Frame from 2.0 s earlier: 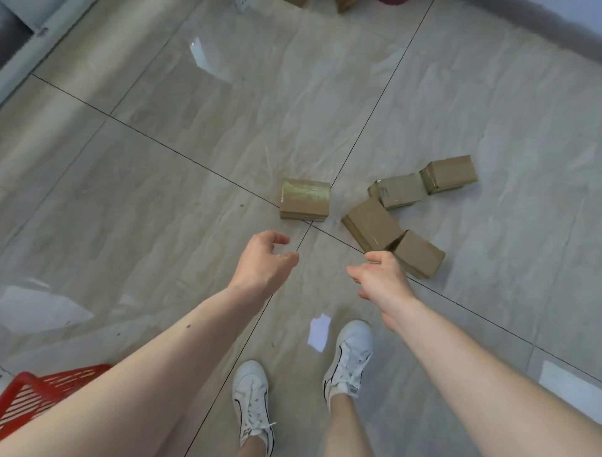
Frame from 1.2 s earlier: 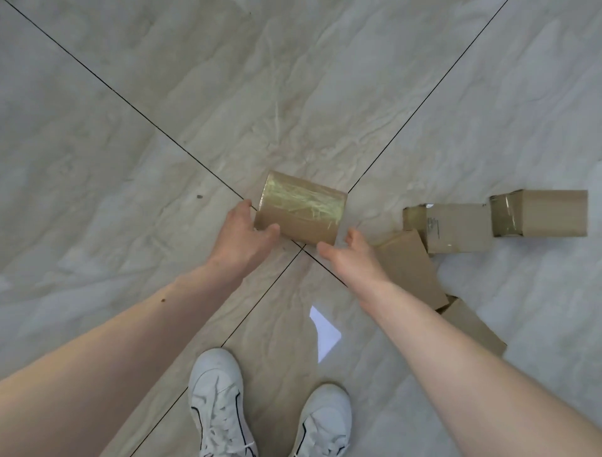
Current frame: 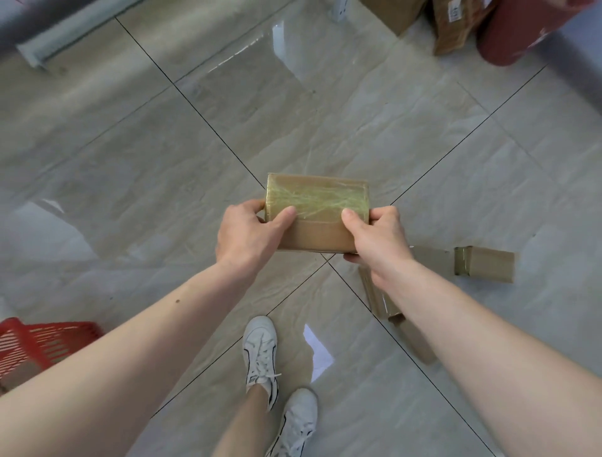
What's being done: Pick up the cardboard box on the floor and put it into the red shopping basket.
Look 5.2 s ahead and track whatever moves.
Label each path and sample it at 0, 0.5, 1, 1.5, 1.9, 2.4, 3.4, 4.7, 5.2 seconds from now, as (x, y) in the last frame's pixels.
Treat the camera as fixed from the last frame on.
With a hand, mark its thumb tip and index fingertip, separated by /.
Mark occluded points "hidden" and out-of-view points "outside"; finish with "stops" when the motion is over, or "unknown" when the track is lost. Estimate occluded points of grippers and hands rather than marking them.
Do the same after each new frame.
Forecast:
cardboard box with yellow tape: (317, 213) (171, 312) outside outside outside outside outside stops
left hand: (293, 202)/(283, 212) (131, 330)/(142, 323) outside outside outside outside outside (311, 404)/(311, 392) (425, 368)/(419, 358)
right hand: (344, 206)/(361, 213) (187, 298)/(222, 280) outside outside outside outside outside (386, 418)/(399, 402) (489, 382)/(499, 378)

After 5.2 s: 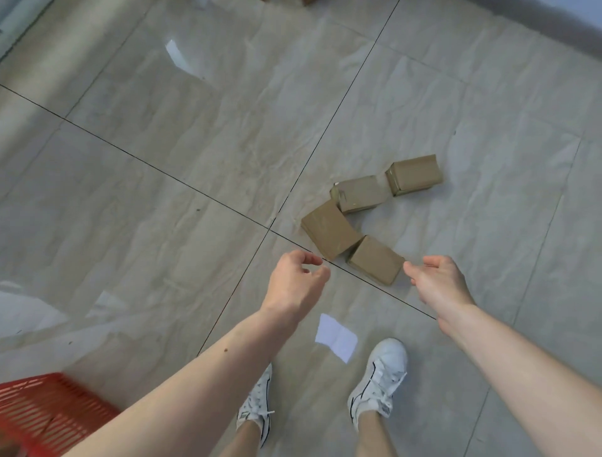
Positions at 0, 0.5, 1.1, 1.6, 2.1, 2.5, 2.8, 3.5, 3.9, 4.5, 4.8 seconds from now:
plain tan cardboard box: (377, 260) (377, 260) (381, 259) (389, 216) (316, 194) (191, 316) outside outside outside outside outside
left hand: (324, 266)/(323, 261) (373, 261)/(360, 253) (373, 259)/(353, 247) (369, 212)/(357, 214) (297, 206)/(268, 195) (179, 363)/(137, 347) outside outside outside outside outside
right hand: (402, 261)/(418, 257) (413, 263)/(425, 256) (387, 266)/(397, 262) (404, 215)/(413, 201) (337, 181)/(339, 144) (203, 301)/(195, 246) outside/(46, 430) outside outside outside outside

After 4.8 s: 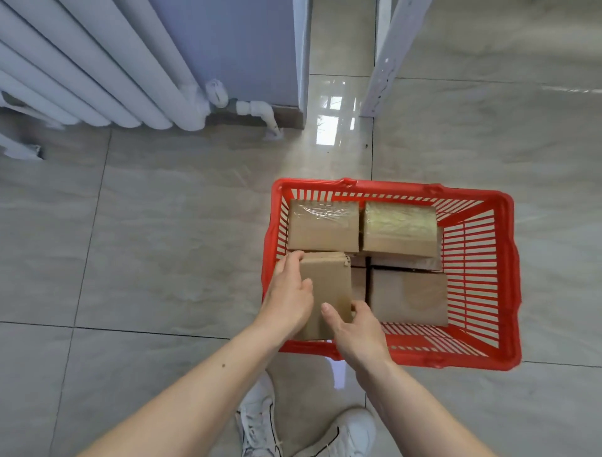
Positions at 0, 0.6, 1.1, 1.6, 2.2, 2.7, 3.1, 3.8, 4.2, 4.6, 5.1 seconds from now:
plain tan cardboard box: (323, 294) (313, 290) (309, 281) stops
left hand: (306, 276)/(304, 249) (308, 287)/(296, 253) (399, 281)/(383, 253) outside unknown
right hand: (322, 302)/(337, 305) (320, 297)/(341, 287) (432, 306)/(457, 289) outside unknown

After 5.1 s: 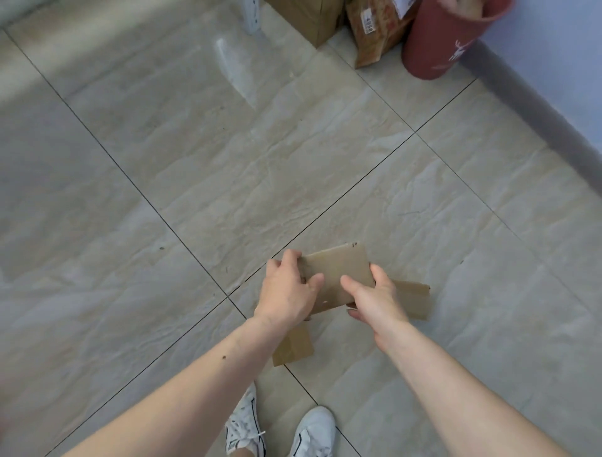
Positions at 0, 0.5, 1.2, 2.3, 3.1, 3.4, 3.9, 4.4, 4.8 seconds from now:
grayish cardboard box with printed marks: (336, 276) (238, 303) outside outside outside outside outside stops
left hand: (319, 271)/(302, 254) (196, 305)/(177, 319) outside outside outside outside outside outside outside
right hand: (343, 280)/(350, 272) (245, 301)/(269, 233) outside outside outside outside outside outside outside

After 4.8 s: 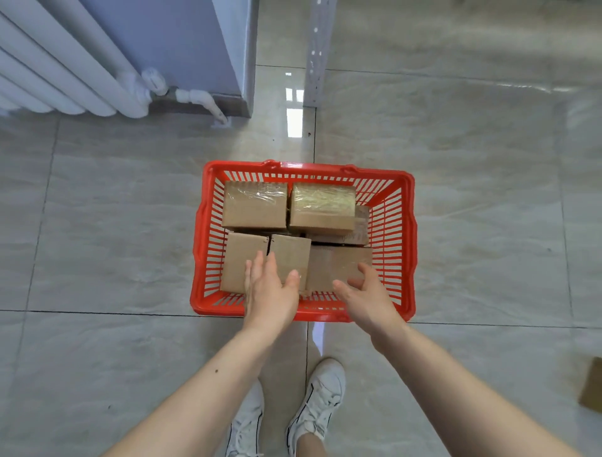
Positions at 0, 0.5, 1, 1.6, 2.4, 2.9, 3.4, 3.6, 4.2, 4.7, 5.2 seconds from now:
left hand: (291, 266)/(268, 246) (449, 308)/(419, 263) outside outside outside outside outside outside outside outside outside
right hand: (333, 279)/(358, 261) (493, 360)/(504, 341) outside outside outside outside outside outside outside outside outside

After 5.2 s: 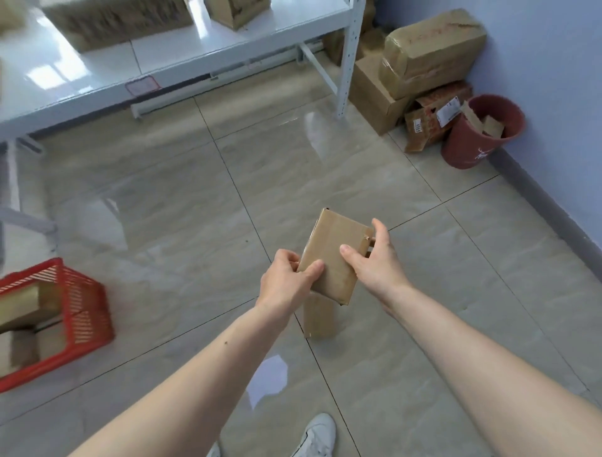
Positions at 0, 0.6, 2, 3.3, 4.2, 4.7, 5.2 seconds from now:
small brown cardboard box: (334, 255) (89, 323) outside (37, 338) (37, 338) (37, 338) hidden
left hand: (324, 259)/(304, 261) (34, 352)/(54, 341) outside outside (101, 331)/(111, 337) (231, 311)/(234, 319) (300, 289)/(301, 294)
right hand: (340, 244)/(373, 216) (68, 326)/(106, 286) outside outside (128, 342)/(165, 334) (262, 340)/(286, 337) (320, 311)/(338, 314)

